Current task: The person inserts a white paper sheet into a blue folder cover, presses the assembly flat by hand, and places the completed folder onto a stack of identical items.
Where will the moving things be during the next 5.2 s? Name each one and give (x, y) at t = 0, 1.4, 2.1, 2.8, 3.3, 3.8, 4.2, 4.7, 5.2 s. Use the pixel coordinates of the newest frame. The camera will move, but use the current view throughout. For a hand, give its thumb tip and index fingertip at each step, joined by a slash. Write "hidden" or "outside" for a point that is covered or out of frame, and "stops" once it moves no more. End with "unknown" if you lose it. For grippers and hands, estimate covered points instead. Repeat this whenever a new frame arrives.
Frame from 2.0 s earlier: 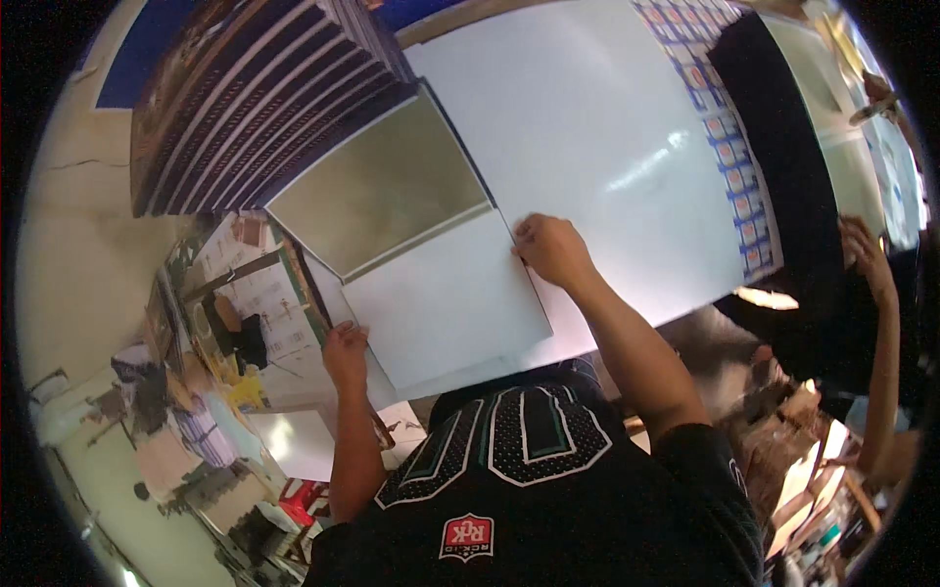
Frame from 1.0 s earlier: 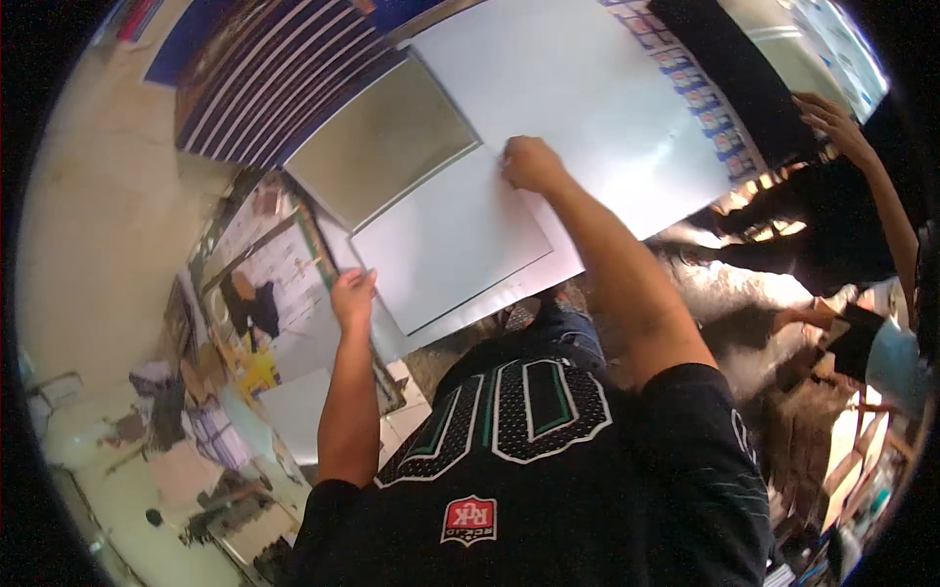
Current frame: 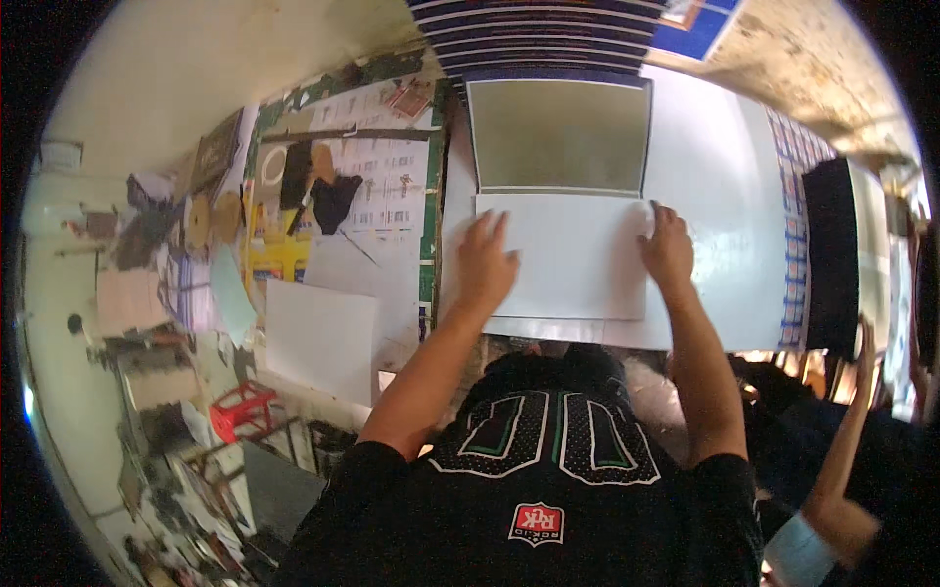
navy illustrated hard folder cover: (560, 176) (624, 220) (622, 218) (614, 225) (559, 272) (558, 273) (557, 273) (566, 249) (571, 245)
white paper insert: (561, 255) (558, 266) (557, 269) (559, 275) hidden hidden hidden hidden hidden
left hand: (513, 247)/(504, 209) (516, 324)/(524, 289) (512, 325)/(521, 304) (513, 326)/(521, 297) (504, 298)/(491, 265) (503, 292)/(490, 265) (504, 289)/(494, 263) (517, 263)/(496, 234) (520, 254)/(493, 219)
right hand: (642, 234)/(654, 200) (729, 259)/(730, 246) (690, 178)/(649, 201) (628, 210)/(595, 190) (516, 300)/(527, 235) (518, 297)/(531, 237) (521, 294)/(531, 237) (548, 254)/(540, 216) (546, 254)/(540, 211)

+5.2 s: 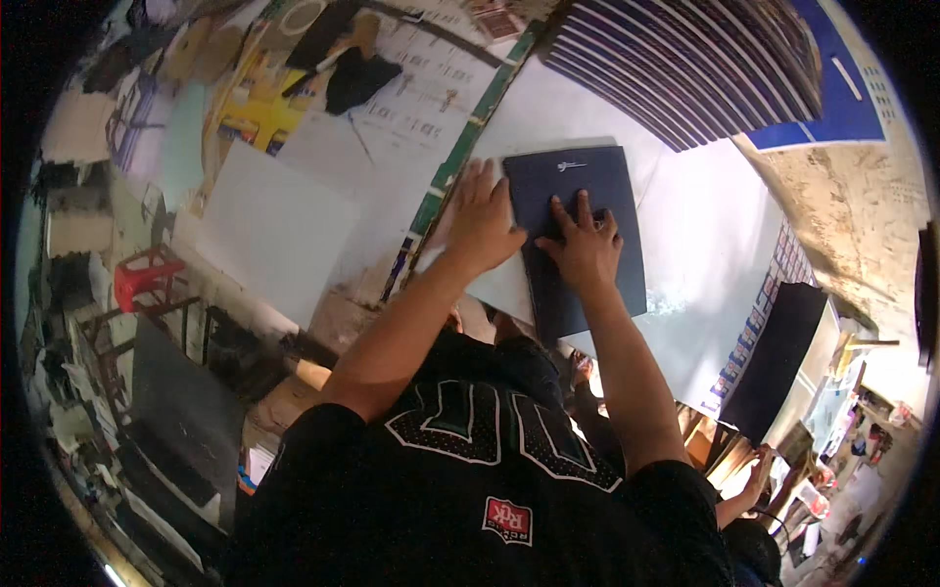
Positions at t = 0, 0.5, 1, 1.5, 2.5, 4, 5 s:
navy illustrated hard folder cover: (577, 239) (576, 233) (559, 234) (559, 234) (559, 234) (633, 243) (620, 238)
black cloth: (358, 81) (358, 81) (358, 81) (318, 97) (534, 165) (579, 445) (579, 445)
left hand: (521, 224)/(509, 177) (553, 215)/(535, 174) (541, 221)/(526, 179) (327, 95)/(290, 88) (502, 196)/(497, 165) (530, 188)/(545, 191) (506, 81)/(523, 85)
right hand: (546, 235)/(559, 192) (577, 179)/(601, 146) (586, 268)/(605, 236) (586, 261)/(608, 230) (594, 256)/(618, 226) (697, 335)/(722, 294) (644, 327)/(658, 299)

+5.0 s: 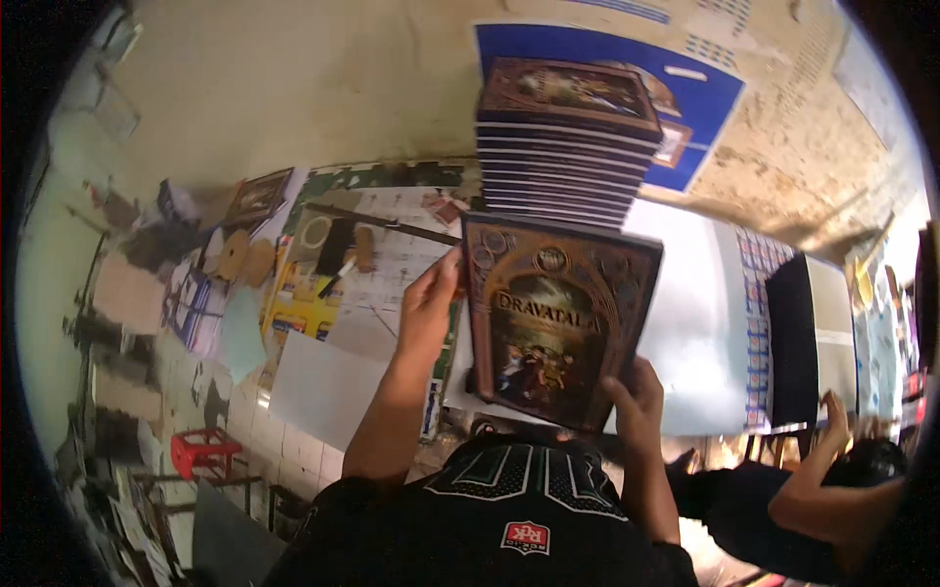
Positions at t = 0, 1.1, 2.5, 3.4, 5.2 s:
navy illustrated hard folder cover: (554, 323) (543, 351) (530, 308) (527, 236) (592, 103)
black cloth: (473, 382) (473, 382) (473, 382) (485, 380) (434, 282)
left hand: (448, 259)/(464, 256) (465, 234)/(460, 244) (434, 326)/(441, 345) (505, 354)/(508, 341) (428, 291)/(426, 274)
right hand: (607, 376)/(614, 353) (613, 381)/(614, 363) (596, 310)/(599, 302) (608, 231)/(609, 211) (599, 320)/(592, 327)

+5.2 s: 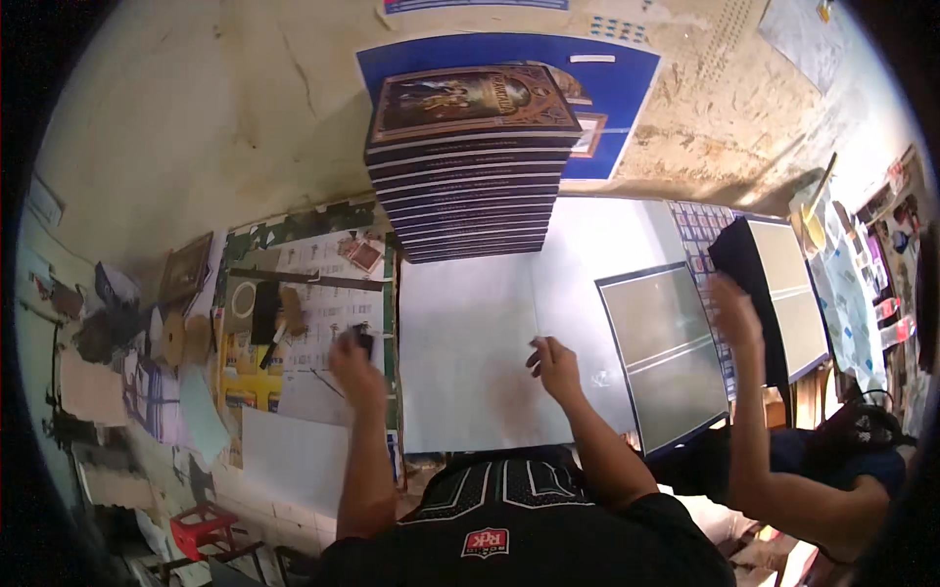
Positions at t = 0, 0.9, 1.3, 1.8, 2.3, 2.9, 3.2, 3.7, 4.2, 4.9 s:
black cloth: (360, 340) (333, 363) stops
navy illustrated hard folder cover: (664, 357) (649, 370) (571, 353) (495, 329) (495, 316) stops
white paper insert: (294, 459) (294, 459) (294, 459) (294, 459) (294, 459) (316, 476) (394, 444) (515, 391) (507, 374) (501, 375)
left hand: (358, 347)/(352, 331) (596, 368)/(595, 362) (501, 330)/(496, 327) (413, 303)/(406, 300) (246, 461)/(236, 458) (264, 484)/(257, 480) (307, 484)/(309, 473) (438, 399)/(431, 395) (432, 382)/(425, 381) (434, 389)/(427, 385)
right hand: (536, 336)/(532, 343) (695, 296)/(698, 318) (632, 318)/(635, 318) (570, 287)/(569, 280) (409, 445)/(387, 427) (395, 490)/(373, 488) (474, 404)/(467, 400) (585, 370)/(587, 363) stops

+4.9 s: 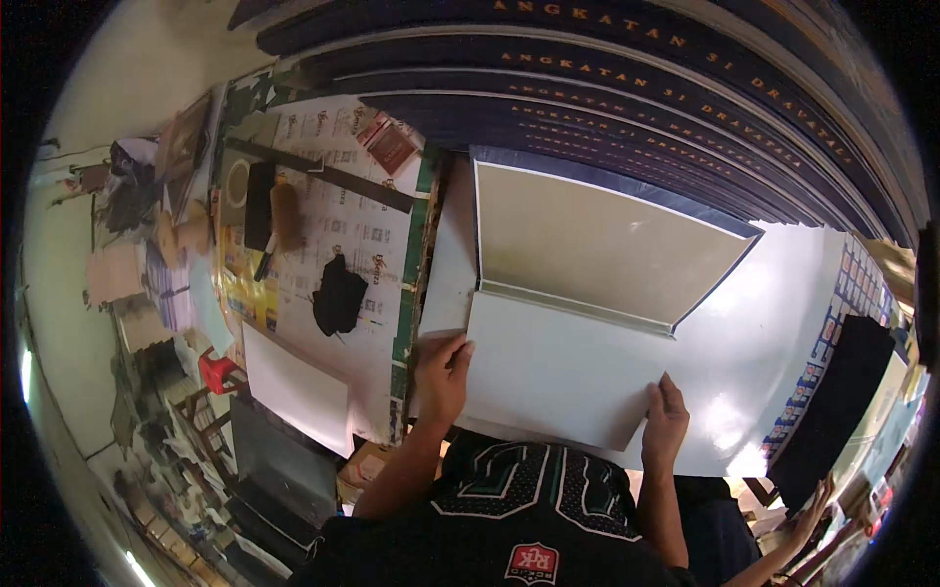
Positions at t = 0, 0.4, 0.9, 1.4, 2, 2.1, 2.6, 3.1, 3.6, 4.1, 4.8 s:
navy illustrated hard folder cover: (580, 286) (580, 286) (580, 286) (580, 286) (580, 286) (580, 286) (580, 286) (580, 286) (580, 286) (580, 286) (609, 342)
white paper insert: (558, 373) (563, 373) (568, 375) (561, 376) (562, 371) (559, 370) (565, 351) (553, 343) (565, 350) (561, 351) (539, 385)
left hand: (470, 345)/(463, 333) (464, 344)/(456, 334) (462, 343)/(452, 330) (459, 342)/(449, 333) (458, 338)/(445, 323) (454, 332)/(442, 318) (449, 302)/(437, 286) (451, 294)/(437, 277) (484, 311)/(469, 290) (496, 320)/(480, 295) (504, 410)/(516, 386)
right hand: (655, 384)/(662, 371) (655, 387)/(662, 373) (654, 382)/(663, 371) (654, 383)/(661, 375) (654, 376)/(660, 368) (649, 371)/(655, 364) (654, 355)/(663, 343) (657, 342)/(660, 329) (674, 340)/(682, 330) (679, 345)/(688, 339) (733, 366)/(755, 349)

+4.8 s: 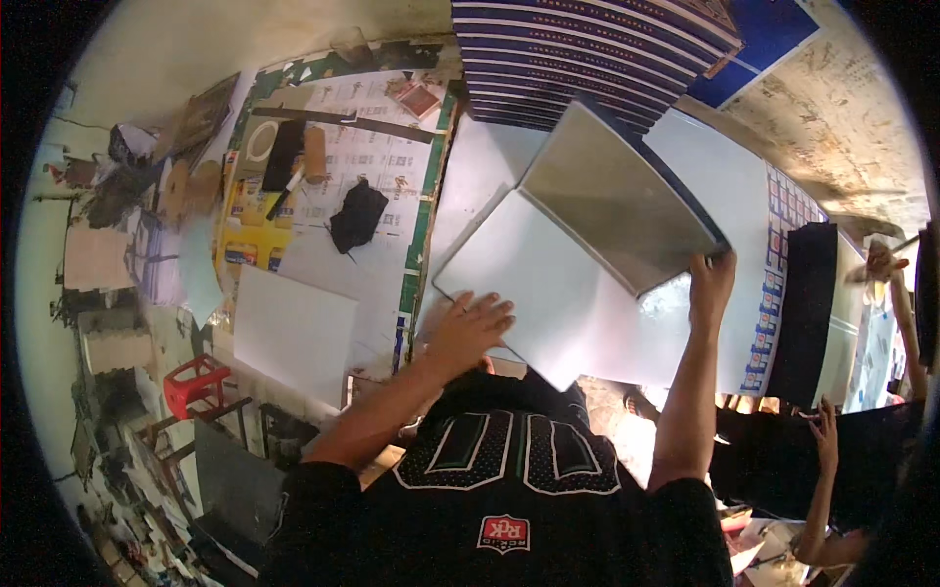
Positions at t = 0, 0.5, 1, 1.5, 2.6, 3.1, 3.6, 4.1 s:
navy illustrated hard folder cover: (590, 232) (609, 265) (610, 260) (609, 260) (540, 285) (542, 287) (544, 287) (558, 276)
white paper insert: (538, 286) (533, 297) (527, 304) (527, 304) hidden hidden hidden hidden
left hand: (502, 341)/(512, 313) (481, 334)/(494, 309) (470, 341)/(482, 319) (472, 338)/(486, 316) (506, 314)/(479, 262) (506, 310)/(480, 261) (499, 301)/(475, 259) (515, 236)/(496, 195)
right hand: (696, 245)/(709, 232) (751, 263)/(704, 237) (688, 212)/(644, 228) (676, 235)/(626, 238) (504, 306)/(528, 247) (507, 307)/(529, 251) (513, 292)/(527, 253) (502, 294)/(524, 258)

